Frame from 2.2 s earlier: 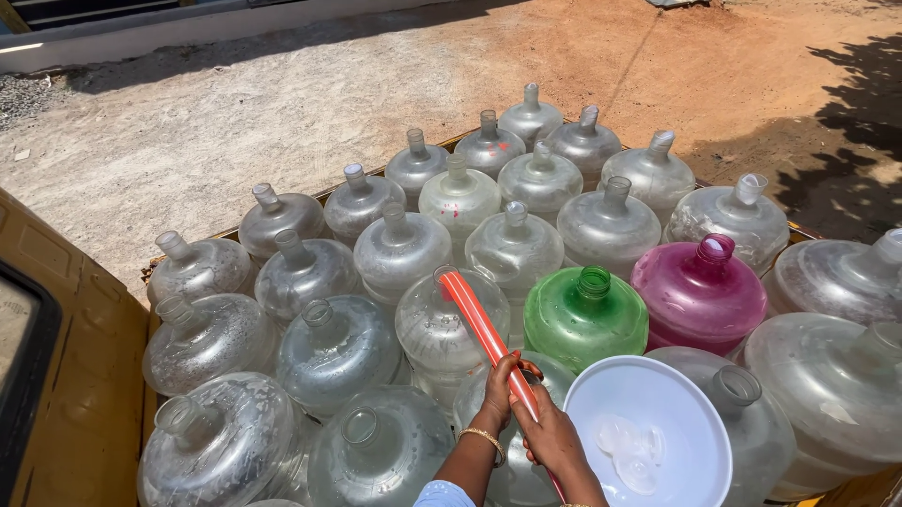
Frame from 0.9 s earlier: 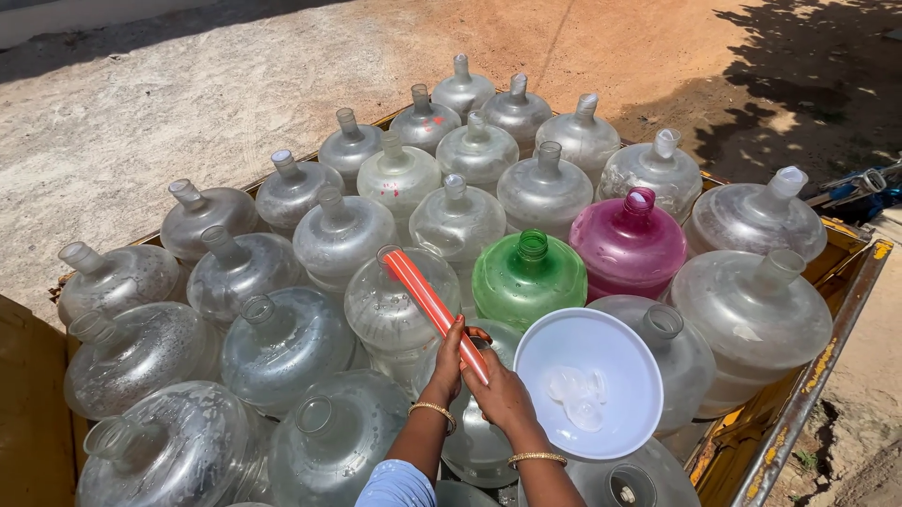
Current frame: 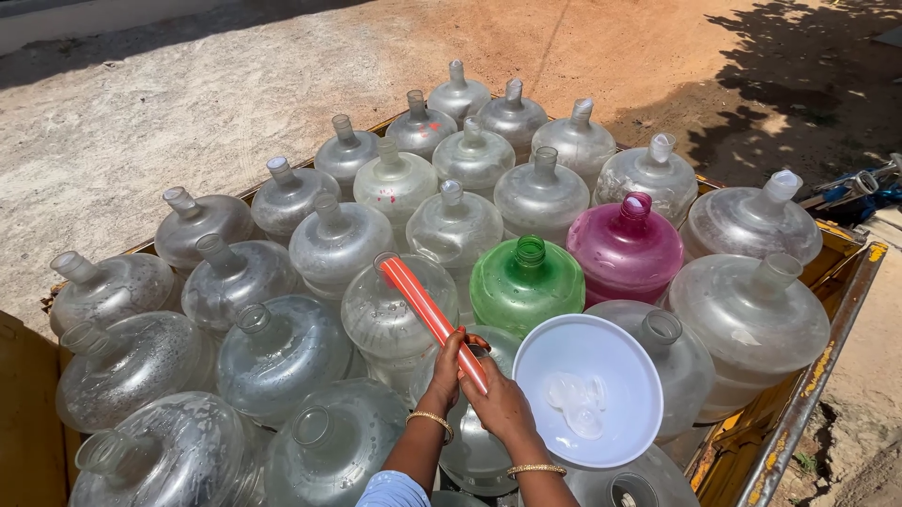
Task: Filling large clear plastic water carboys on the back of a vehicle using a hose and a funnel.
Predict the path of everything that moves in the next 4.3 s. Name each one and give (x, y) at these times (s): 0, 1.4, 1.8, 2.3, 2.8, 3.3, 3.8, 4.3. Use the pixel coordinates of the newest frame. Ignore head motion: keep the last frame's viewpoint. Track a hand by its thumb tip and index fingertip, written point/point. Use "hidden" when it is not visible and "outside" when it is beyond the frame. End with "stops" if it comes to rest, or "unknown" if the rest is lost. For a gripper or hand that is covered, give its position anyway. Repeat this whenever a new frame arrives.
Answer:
right hand: (462, 376)/(475, 365) (473, 398)/(484, 359) stops

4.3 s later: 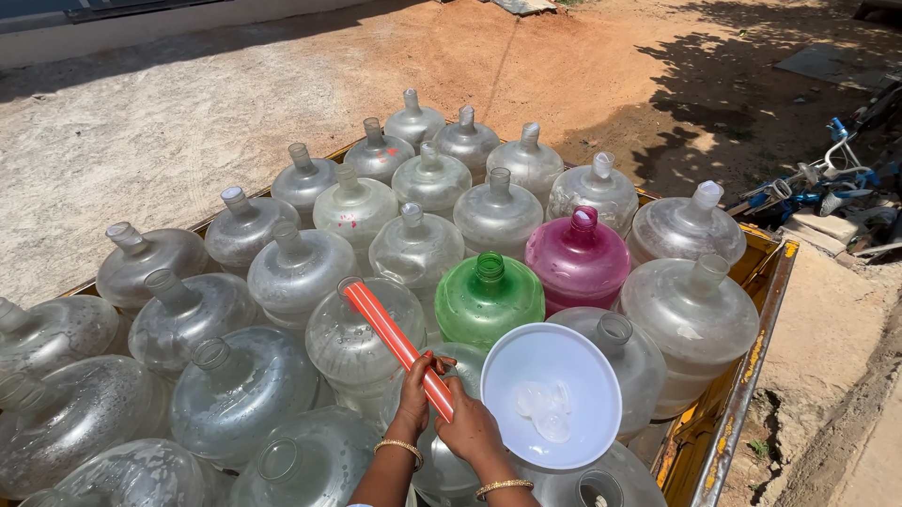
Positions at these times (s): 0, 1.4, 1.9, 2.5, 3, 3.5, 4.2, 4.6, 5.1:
left hand: (428, 353)/(437, 373) (427, 353)/(437, 373) (426, 355)/(436, 374) (426, 361)/(437, 375) (427, 362)/(438, 375) (429, 362)/(443, 370) (428, 362)/(448, 358) (429, 362)/(448, 357) (441, 370)/(444, 355)

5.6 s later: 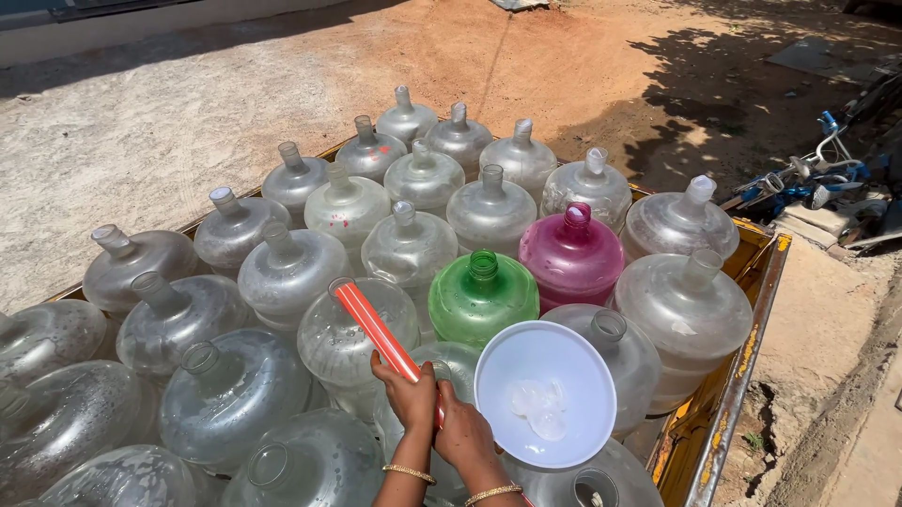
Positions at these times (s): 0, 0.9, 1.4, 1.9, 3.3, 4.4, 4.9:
left hand: (430, 365)/(386, 351) (427, 376)/(380, 332) (429, 375)/(366, 346) (434, 375)/(418, 365) (429, 381)/(427, 366) stops

